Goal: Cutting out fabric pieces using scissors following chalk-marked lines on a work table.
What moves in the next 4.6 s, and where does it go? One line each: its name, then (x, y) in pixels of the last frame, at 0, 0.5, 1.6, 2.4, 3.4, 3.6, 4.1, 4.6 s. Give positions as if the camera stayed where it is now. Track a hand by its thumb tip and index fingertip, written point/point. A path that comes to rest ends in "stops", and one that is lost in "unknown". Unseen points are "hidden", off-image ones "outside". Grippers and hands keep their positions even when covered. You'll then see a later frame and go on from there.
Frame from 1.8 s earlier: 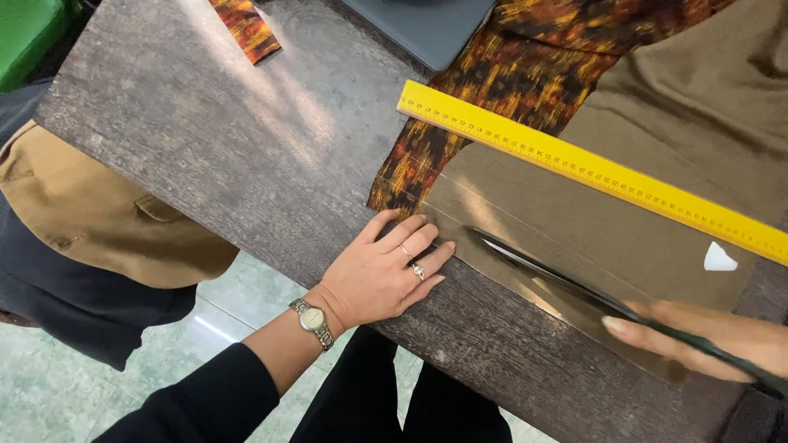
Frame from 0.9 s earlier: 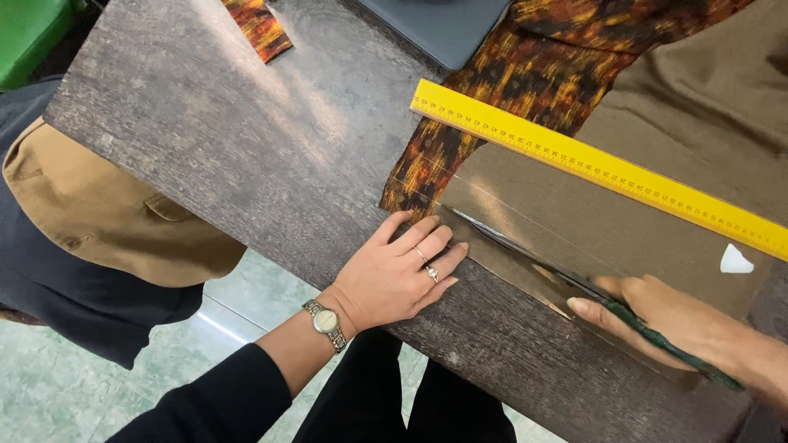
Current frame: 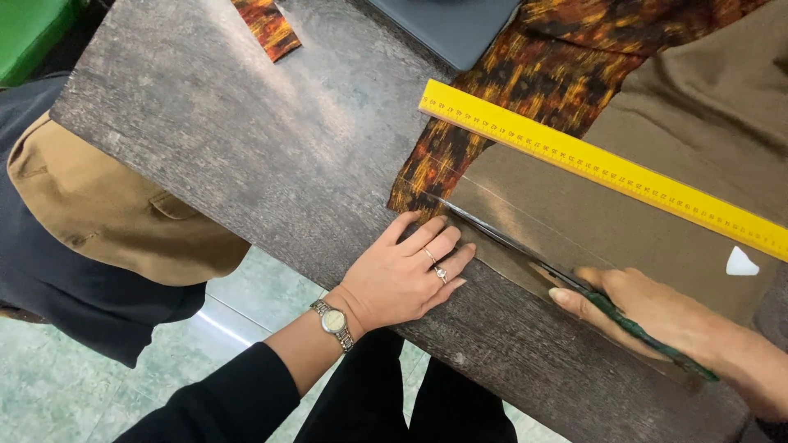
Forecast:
large green-handled scissors: (576, 283) (566, 275) (545, 259) outside outside outside stops
yellow ruler: (616, 172) (616, 172) (616, 172) (616, 172) (616, 172) (616, 172) (615, 186) (567, 186)
white tailor's chalk: (741, 263) (741, 263) (741, 263) (741, 263) (737, 267) outside outside outside
left hand: (466, 281)/(473, 249) (468, 280)/(472, 248) (468, 279)/(473, 246) (474, 276)/(490, 248) (735, 277)/(741, 264) outside (762, 250)/(772, 231) (658, 218)/(668, 192)
right hand: (555, 295)/(594, 318) (538, 284)/(582, 304) (517, 266)/(565, 283) (773, 345)/outside outside outside outside outside

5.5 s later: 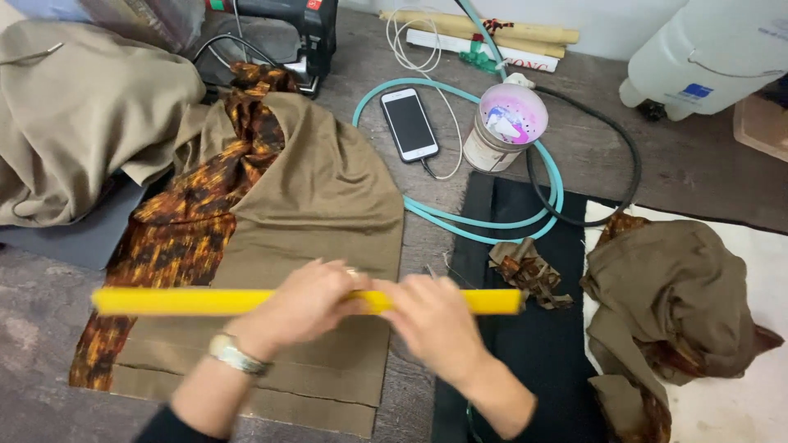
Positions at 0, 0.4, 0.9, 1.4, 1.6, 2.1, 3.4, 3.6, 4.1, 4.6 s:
yellow ruler: (308, 302) (509, 294) (474, 261) (472, 282) stops
large olive and orange patterned fabric: (259, 246) (259, 246) (261, 262) (261, 240) (271, 237) (259, 192) (216, 208) (186, 128) (223, 207) (237, 203)
left hand: (368, 302)/(372, 294) (368, 293)/(370, 271) (193, 280)/(178, 257) (191, 201)/(181, 176) (207, 194)/(204, 180) (31, 93)/(26, 108) (20, 184)/(30, 162) outside outside outside
right hand: (388, 314)/(380, 284) (551, 319)/(551, 314) (477, 271)/(479, 261) (258, 178)/(284, 177) (285, 173)/(295, 168) (459, 158)/(460, 159) (354, 160)/(369, 138) (472, 74)/(471, 60) (436, 300)/(449, 291) (435, 234)/(443, 228)

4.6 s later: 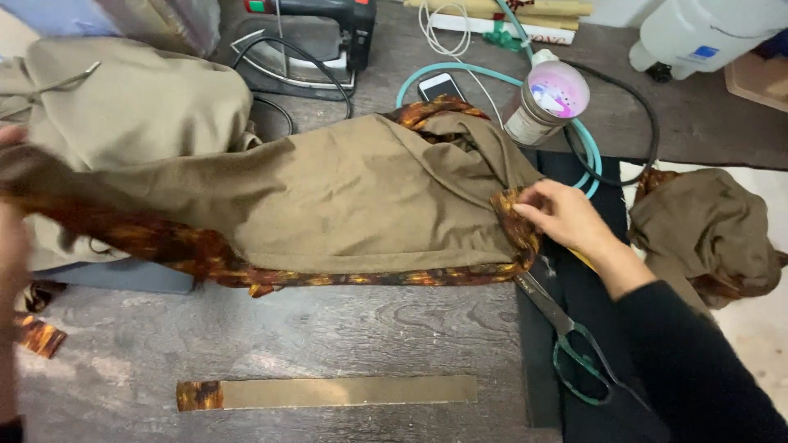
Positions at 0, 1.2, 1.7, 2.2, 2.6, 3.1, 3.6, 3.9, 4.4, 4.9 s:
large olive and orange patterned fabric: (332, 209) (387, 197) (385, 196) (384, 191) stops
left hand: (40, 188)/(55, 123) (445, 263)/(437, 258) (423, 241)/(428, 222) (405, 226)/(407, 208) (413, 228)/(407, 205) (413, 227)/(404, 208) (418, 231)/(413, 212) (415, 230)/(412, 212) (416, 230)/(414, 216) (415, 222)/(417, 210)
right hand: (512, 213)/(517, 206) (469, 256)/(471, 239) (470, 249)/(463, 241) (453, 242)/(440, 238) (435, 237)/(426, 233) (426, 245)/(419, 240) (429, 239)/(427, 233) (427, 239)/(425, 232) (417, 240)/(403, 221) (421, 235)/(410, 215)

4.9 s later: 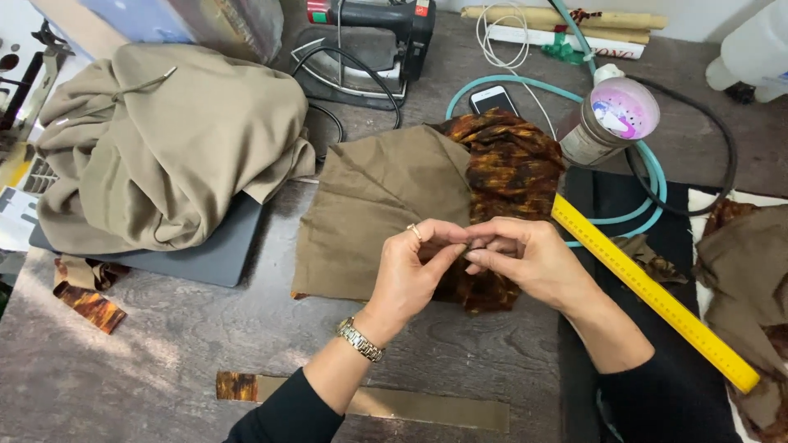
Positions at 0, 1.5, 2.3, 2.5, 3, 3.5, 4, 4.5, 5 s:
small olive fabric scrap: (648, 257) (648, 257) (663, 252) (693, 255) (729, 271) (720, 276) (739, 293) (714, 288) (739, 299)
bunch of thin olive fabric trimmings: hidden hidden hidden (640, 257) (663, 254) stops
left hand: (466, 245)/(470, 233) (470, 258)/(472, 242) (457, 251)/(465, 242) (447, 249)/(451, 236) (563, 294)/(566, 290) (682, 317)/(667, 272) (703, 273)/(685, 290) (658, 265)/(656, 247) (699, 336)/(661, 259)
right hand: (471, 258)/(460, 236) (479, 263)/(471, 253) (673, 247)/(677, 242) (725, 254)/(733, 258) (742, 266)/(763, 264) (756, 270)/(752, 256) (781, 277)/(774, 255) (721, 292)/(720, 283) (760, 312)/(741, 304)

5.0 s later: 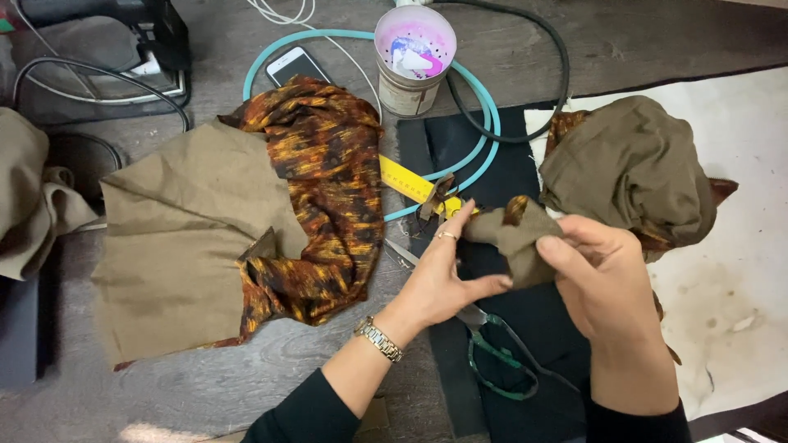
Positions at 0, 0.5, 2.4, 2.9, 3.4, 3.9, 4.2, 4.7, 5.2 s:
small olive fabric scrap: (520, 236) (503, 219) hidden hidden hidden (467, 407) (445, 349) (436, 314) (452, 261)
left hand: (507, 279)/(473, 202) (452, 220)/(474, 229) unknown
right hand: (545, 243)/(532, 237) (556, 223)/(559, 200) unknown

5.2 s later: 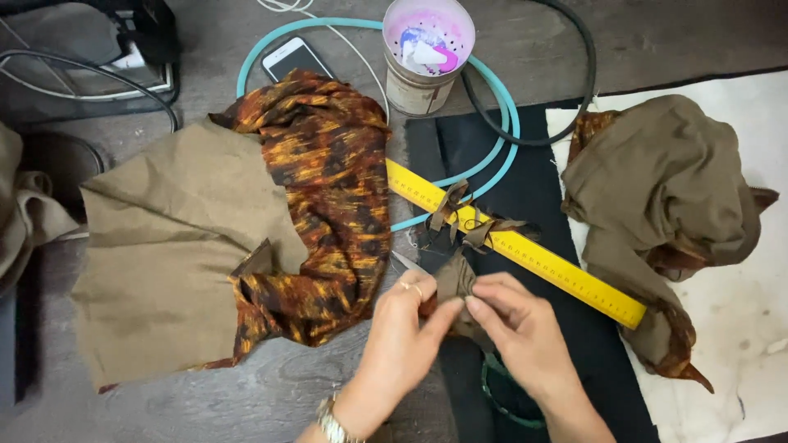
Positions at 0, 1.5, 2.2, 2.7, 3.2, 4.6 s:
small olive fabric scrap: (458, 293) (389, 221) (380, 223) (362, 231) (364, 237) (398, 259)
bunch of thin olive fabric trimmings: (468, 221) (455, 223) (444, 260) (556, 208) (447, 249) (500, 281)
left hand: (456, 298)/(433, 315) (382, 237)/(379, 221) (375, 235)/(357, 247) (358, 242)/(339, 258) (358, 261)/(357, 245) (392, 274)/(400, 264)
right hand: (470, 304)/(460, 297) (453, 233)/(445, 225) (448, 268)/(435, 241) (569, 211)/(567, 191) (447, 260)/(439, 252) (520, 284)/(522, 264)

